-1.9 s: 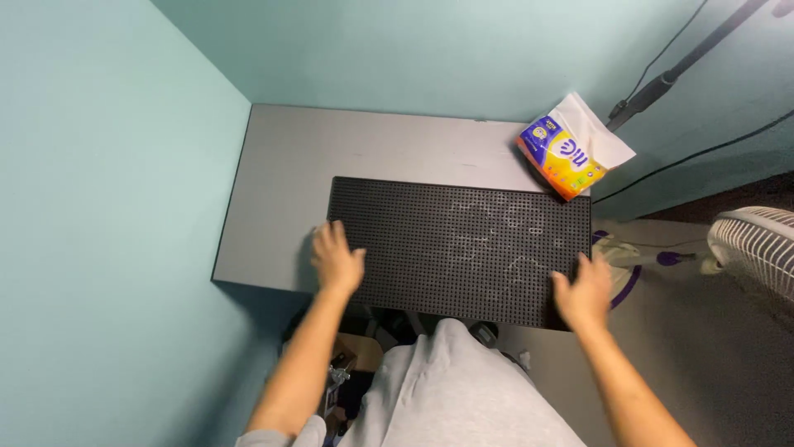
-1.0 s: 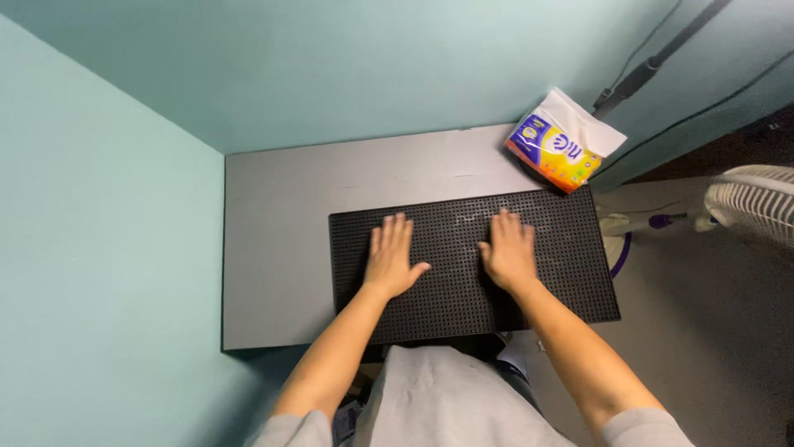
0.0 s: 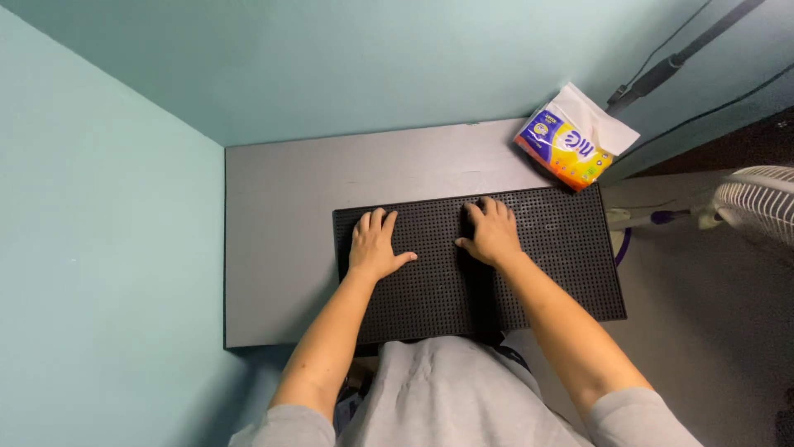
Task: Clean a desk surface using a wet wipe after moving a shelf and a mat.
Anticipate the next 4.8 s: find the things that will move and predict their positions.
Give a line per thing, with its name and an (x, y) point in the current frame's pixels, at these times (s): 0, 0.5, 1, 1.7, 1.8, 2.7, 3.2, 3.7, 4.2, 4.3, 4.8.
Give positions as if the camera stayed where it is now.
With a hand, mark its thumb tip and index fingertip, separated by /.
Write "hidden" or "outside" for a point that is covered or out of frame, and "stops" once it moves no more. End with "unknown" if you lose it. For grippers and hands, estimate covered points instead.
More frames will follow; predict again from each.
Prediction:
left hand: (414, 258)/(391, 211) (443, 284)/(425, 249) (451, 330)/(428, 283) (486, 302)/(441, 285) (496, 316)/(446, 301) outside outside outside outside outside outside
right hand: (458, 246)/(466, 206) (465, 283)/(477, 250) (482, 315)/(494, 277) (547, 322)/(529, 288) (547, 306)/(535, 266) (457, 434)/(441, 406) outside outside outside outside outside

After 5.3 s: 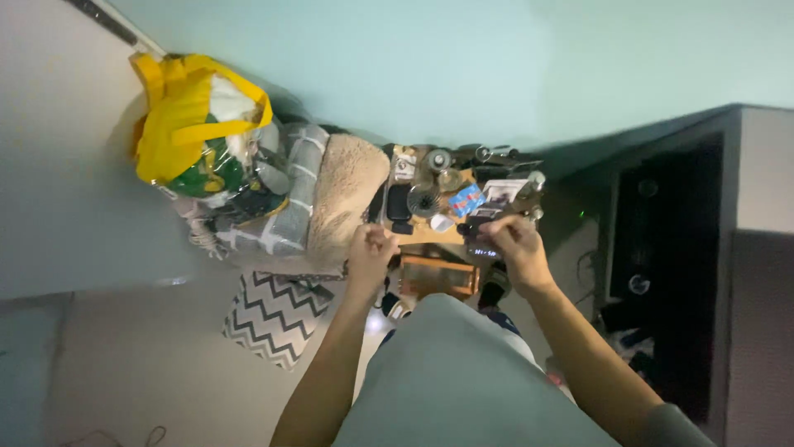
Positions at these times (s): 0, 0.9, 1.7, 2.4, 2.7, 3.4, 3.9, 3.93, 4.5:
wooden three-tier shelf with ribbed clear panels: (439, 276) (439, 276) (435, 236) (468, 257) (581, 356) outside outside outside outside
left hand: (387, 234)/(388, 238) (377, 261)/(383, 264) (404, 253)/(393, 245) (413, 272)/(406, 257) (454, 304)/(443, 242) (521, 301)/(492, 199) (564, 264)/(532, 157) (573, 262)/(539, 156) (704, 196)/(642, 109)
right hand: (498, 222)/(494, 229) (503, 273)/(491, 279) (470, 253)/(481, 256) (515, 287)/(519, 284) (596, 277)/(589, 270) (663, 239)/(692, 209) (620, 253)/(655, 192) (640, 243)/(680, 186) outside

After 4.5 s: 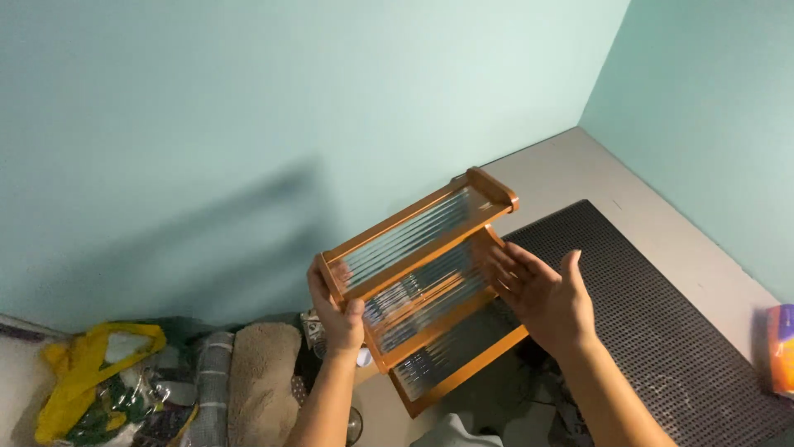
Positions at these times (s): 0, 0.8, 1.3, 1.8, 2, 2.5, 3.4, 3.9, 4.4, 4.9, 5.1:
wooden three-tier shelf with ribbed clear panels: (428, 286) (451, 232) (434, 242) (456, 260) (472, 264) (495, 242) (463, 241) (491, 208) (563, 167) (615, 131) (596, 143)
left hand: (360, 304)/(328, 256) (396, 270)/(364, 212) (371, 263)/(358, 201) (388, 262)/(383, 208) (399, 263)/(396, 210) (431, 263)/(400, 204) (425, 251)/(401, 199) (450, 228)/(424, 170) (508, 190)/(480, 140) (546, 174)/(502, 131) (566, 155)/(515, 120)
right hand: (581, 248)/(506, 245) (433, 258)/(437, 235) (479, 233)/(475, 230) (489, 254)/(490, 245) (492, 266)/(494, 242) (546, 257)/(544, 241) (553, 259)/(545, 254) (495, 241)/(509, 207) (622, 200)/(633, 187) (638, 195)/(670, 171) (655, 187)/(674, 182)

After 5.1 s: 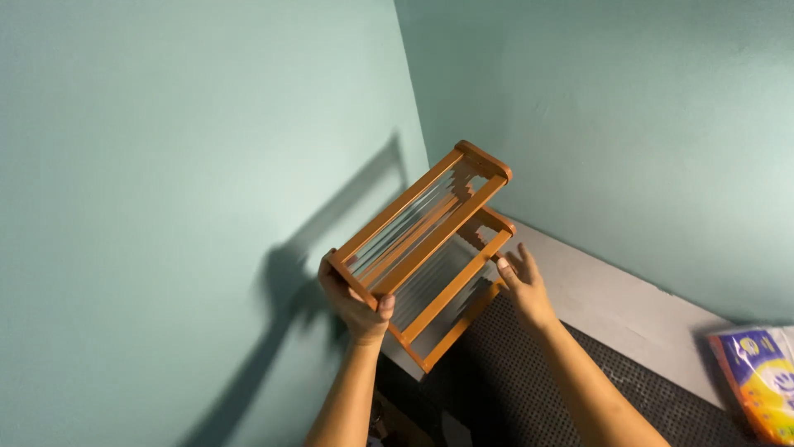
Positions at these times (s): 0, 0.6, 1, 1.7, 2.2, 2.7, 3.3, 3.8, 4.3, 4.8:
wooden three-tier shelf with ribbed clear panels: (427, 252) (429, 211) (414, 194) (425, 183) (450, 181) stops
black studded rubber mat: (571, 391) (571, 391) (571, 391) (571, 391) (571, 391) (571, 391) (545, 391) (556, 398) (551, 403) (550, 384)
left hand: (390, 295)/(336, 253) (406, 255)/(351, 235) (387, 237)/(337, 226) (382, 237)/(334, 224) (383, 339)/(361, 322) (412, 344)/(404, 344) (412, 332)/(406, 331) (412, 340)/(406, 344) (417, 331)/(411, 335) (420, 326)/(416, 331)
right hand: (502, 263)/(520, 243) (464, 231)/(485, 207) (446, 223)/(485, 210) (489, 240)/(487, 246) (523, 373)/(515, 361) outside outside (655, 430)/(726, 443) (661, 432)/outside outside

